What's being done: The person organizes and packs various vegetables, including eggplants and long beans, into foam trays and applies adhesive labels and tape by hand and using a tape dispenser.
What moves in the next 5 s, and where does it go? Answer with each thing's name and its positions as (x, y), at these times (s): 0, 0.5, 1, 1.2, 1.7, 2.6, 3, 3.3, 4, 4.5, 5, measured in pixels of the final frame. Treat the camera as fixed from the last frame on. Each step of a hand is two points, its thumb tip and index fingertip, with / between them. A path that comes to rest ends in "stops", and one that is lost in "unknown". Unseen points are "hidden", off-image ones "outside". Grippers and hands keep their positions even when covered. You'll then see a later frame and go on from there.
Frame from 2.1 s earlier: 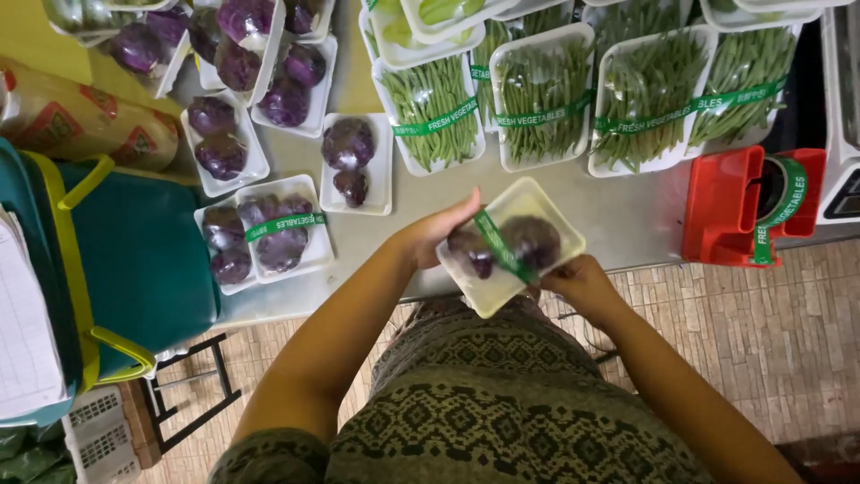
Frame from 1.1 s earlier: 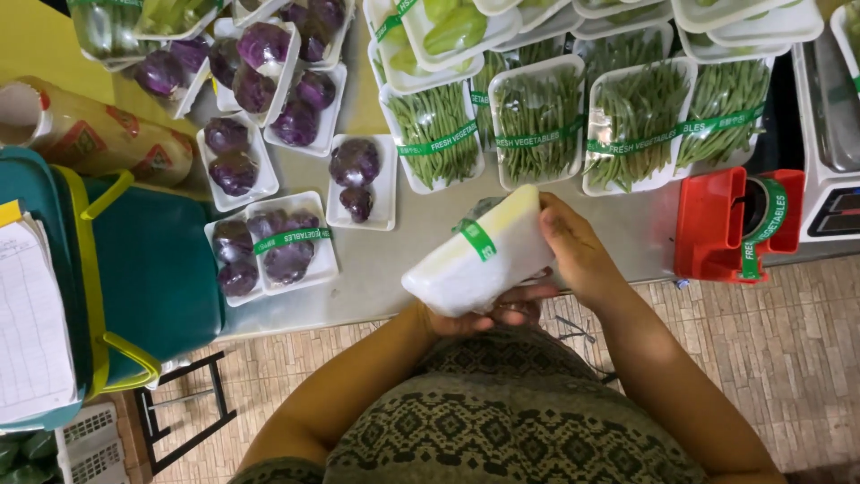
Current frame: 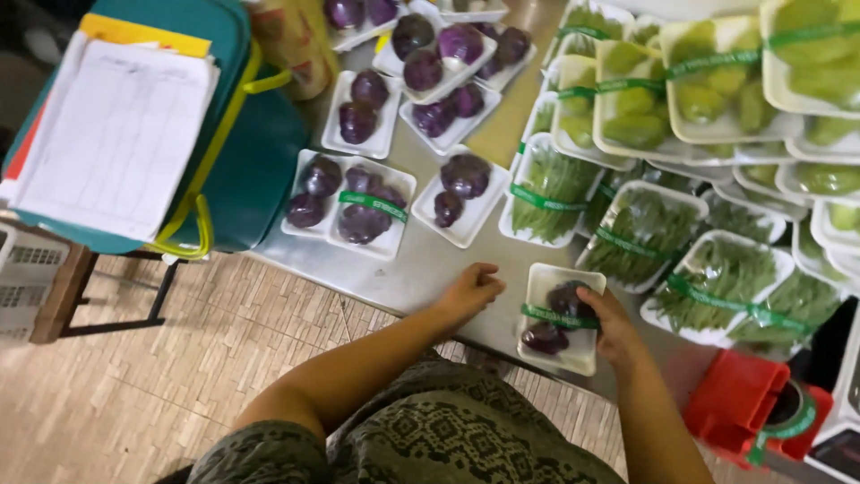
foam tray of two dark purple cabbages: (560, 319) (561, 311) (557, 310) (544, 314) (527, 309) (556, 309) (552, 309) (554, 306) (523, 231) (456, 202) (453, 202)
foam tray with one large and one small purple cabbage: (461, 195) (461, 195) (461, 195) (461, 195) (461, 195) (462, 193) (460, 190) (457, 186) (400, 256) (360, 286) (520, 313)
left hand: (502, 286)/(495, 271) (447, 252)/(435, 245) (539, 293)/(506, 262) (563, 315)/(529, 256) (544, 313)/(524, 261) (448, 223)/(436, 218) (450, 216)/(445, 207) (444, 215)/(443, 206) (357, 296)/(373, 258) (310, 334)/(315, 311) (490, 317)/(501, 302)
right hand: (573, 285)/(579, 276) (552, 291)/(583, 258) (604, 264)/(593, 257) (581, 286)/(583, 262) (550, 316)/(562, 272) (556, 304)/(591, 299) (540, 300)/(581, 297) (546, 304)/(581, 295) (509, 244)/(547, 221) (448, 189)/(483, 189) (592, 393)/(590, 386)

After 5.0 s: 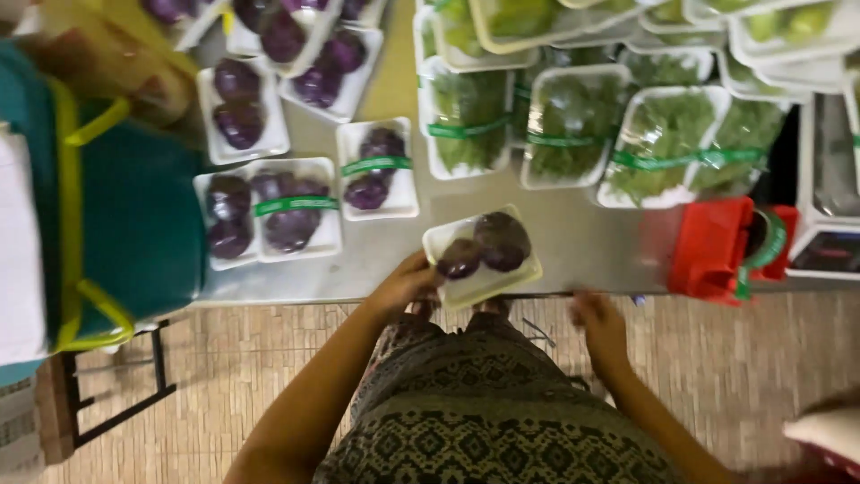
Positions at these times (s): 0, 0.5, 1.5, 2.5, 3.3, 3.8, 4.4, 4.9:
foam tray with one large and one small purple cabbage: (482, 255) (501, 247) (507, 247) (507, 247) (507, 247) (507, 247) (507, 247) (529, 303)
strip of green printed tape: hidden hidden (734, 341) (690, 364) (503, 245) (501, 244) (501, 246) (515, 319)
left hand: (451, 275)/(458, 254) (467, 258)/(448, 216) (728, 304)/(710, 284) (729, 300)/(714, 311) (509, 191)/(503, 187) (503, 190)/(499, 188) (494, 203)/(489, 200) (515, 264)/(513, 285)
right hand: (580, 299)/(577, 293) (643, 370)/(626, 374) (761, 401)/(737, 413) (704, 425)/(697, 446) (513, 314)/(520, 304) (509, 310)/(515, 303) (504, 283)/(506, 295) (560, 343)/(559, 337)

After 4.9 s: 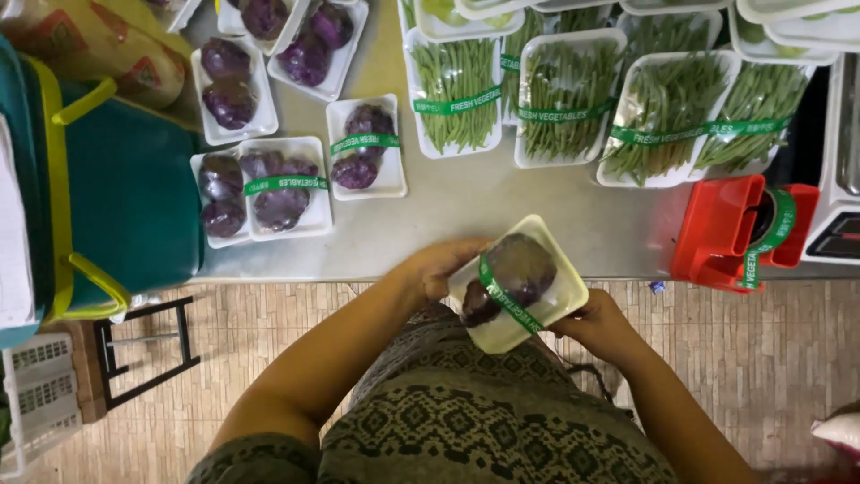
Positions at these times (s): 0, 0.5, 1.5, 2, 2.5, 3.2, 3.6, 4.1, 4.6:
foam tray with one large and one small purple cabbage: (517, 284) (510, 271) (461, 274) (468, 200) stops
foam tray with dark and magenta cabbages: (269, 16) (269, 16) (269, 16) (269, 16) outside outside (501, 169) (592, 233) (609, 240)
strip of green printed tape: (505, 300) (499, 283) (472, 263) (471, 198) (479, 202) stops
left hand: (501, 242)/(500, 265) (480, 217)/(502, 255) (427, 214)/(436, 231) (229, 254)/(218, 248) (287, 38)/(304, 40) (280, 37)/(280, 19) (435, 224)/(440, 211) (556, 272)/(553, 252) (671, 311)/(662, 296)
right hand: (547, 325)/(546, 319) (533, 294)/(531, 285) (478, 245)/(478, 221) (467, 183)/(505, 163) (548, 223)/(576, 194) (575, 277)/(599, 259) (633, 301)/(649, 294) (734, 349)/(767, 342) (786, 299)/(790, 295)

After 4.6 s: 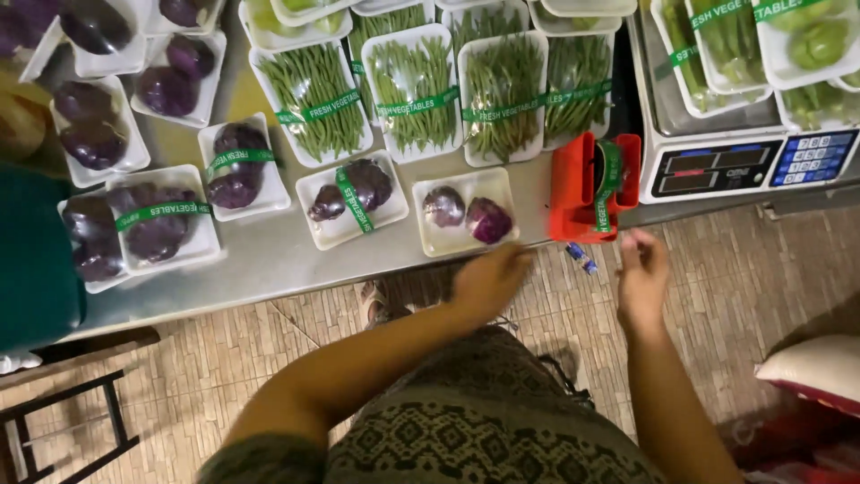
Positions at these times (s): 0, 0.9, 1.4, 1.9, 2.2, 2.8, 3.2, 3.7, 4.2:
foam tray with dark and magenta cabbages: (465, 211) (465, 211) (465, 211) (465, 211) (465, 211) (465, 211) (465, 211) (465, 211) (499, 226)
strip of green printed tape: hidden (603, 288) (599, 296) (587, 308) (561, 302) (469, 203) (471, 205) (470, 209) (495, 231)
left hand: (530, 263)/(527, 254) (583, 237)/(570, 221) (605, 239)/(599, 250) (585, 245)/(585, 252) (568, 235)/(571, 236) (462, 152)/(457, 149) (468, 156)/(460, 154) (463, 173)/(459, 170) (494, 192)/(488, 187)
right hand: (629, 236)/(635, 233) (606, 362)/(598, 374) (600, 359)/(592, 364) (589, 363)/(586, 361) (557, 349)/(567, 326) (481, 265)/(497, 257) (480, 265)/(496, 260) (481, 249)/(484, 251) (507, 273)/(512, 274)

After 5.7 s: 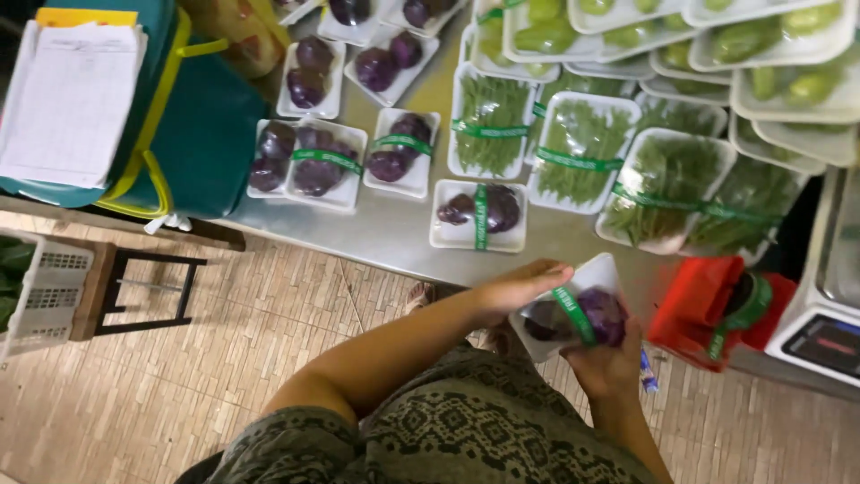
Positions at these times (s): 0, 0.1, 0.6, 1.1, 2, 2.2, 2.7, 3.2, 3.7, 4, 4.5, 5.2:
foam tray with dark and magenta cabbages: (571, 309) (567, 293) (459, 201) (441, 185) (375, 99) (387, 98) (381, 86) stops
foam tray of two purple cabbages, one with a pale stem: (391, 62) (391, 62) (392, 58) (391, 46) (312, 39) (287, 48) (396, 107) (552, 285) (573, 268) (576, 264) (584, 262) (582, 278)
strip of green printed tape: (574, 313) (575, 294) (472, 202) (453, 188) (398, 111) (388, 97) (382, 85) stops
left hand: (570, 272)/(566, 266) (515, 227)/(518, 211) (354, 46)/(368, 56) (368, 13)/(370, 51) (227, 31)/(279, 37) (201, 31)/(265, 37) (331, 97)/(346, 83) (500, 281)/(525, 295) (543, 289)/(565, 294) (548, 295)/(573, 287) (554, 302)/(582, 261) (576, 224)/(549, 241)
right hand: (637, 316)/(600, 288) (627, 301)/(583, 277) (509, 191)/(483, 181) (482, 166)/(463, 168) (365, 28)/(410, 48) (370, 41)/(424, 46) (514, 77)/(517, 88) (700, 284)/(644, 260) (634, 272)/(661, 253) (647, 271)/(655, 258) (664, 272)/(636, 253) (649, 253)/(624, 292)

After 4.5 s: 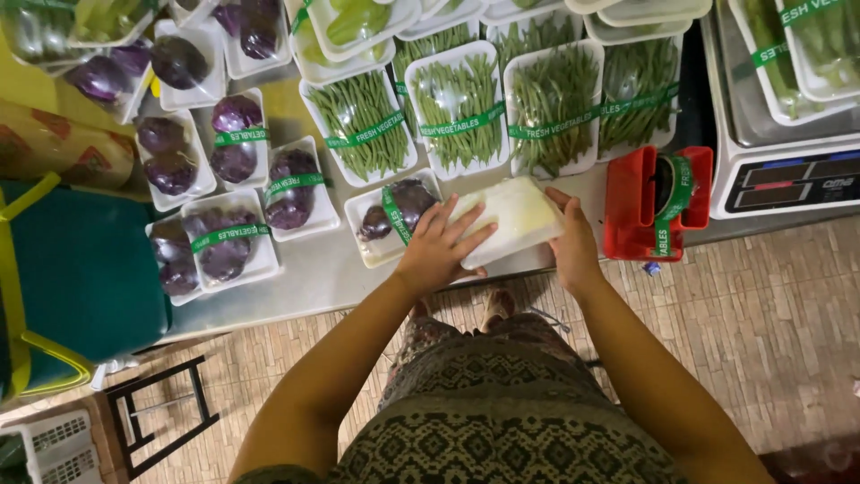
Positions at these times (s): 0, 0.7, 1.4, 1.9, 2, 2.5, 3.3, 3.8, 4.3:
strip of green printed tape: hidden hidden hidden (674, 237) (672, 265) (668, 318) (675, 337) (650, 343) (525, 221)
left hand: (491, 274)/(496, 226) (477, 191)/(468, 212) (604, 287)/(598, 253) (643, 268)/(630, 251) (640, 269)/(628, 247) (636, 265)/(643, 272) (666, 264)/(664, 275) (655, 278)/(654, 285) (514, 166)/(518, 162)
right hand: (577, 198)/(548, 188) (562, 181)/(561, 224) (681, 245)/(678, 248) (674, 248)/(664, 252) (679, 303)/(682, 307) (681, 395)/(668, 396) (686, 412)/(675, 411) (661, 412)/(647, 415) (531, 290)/(541, 277)

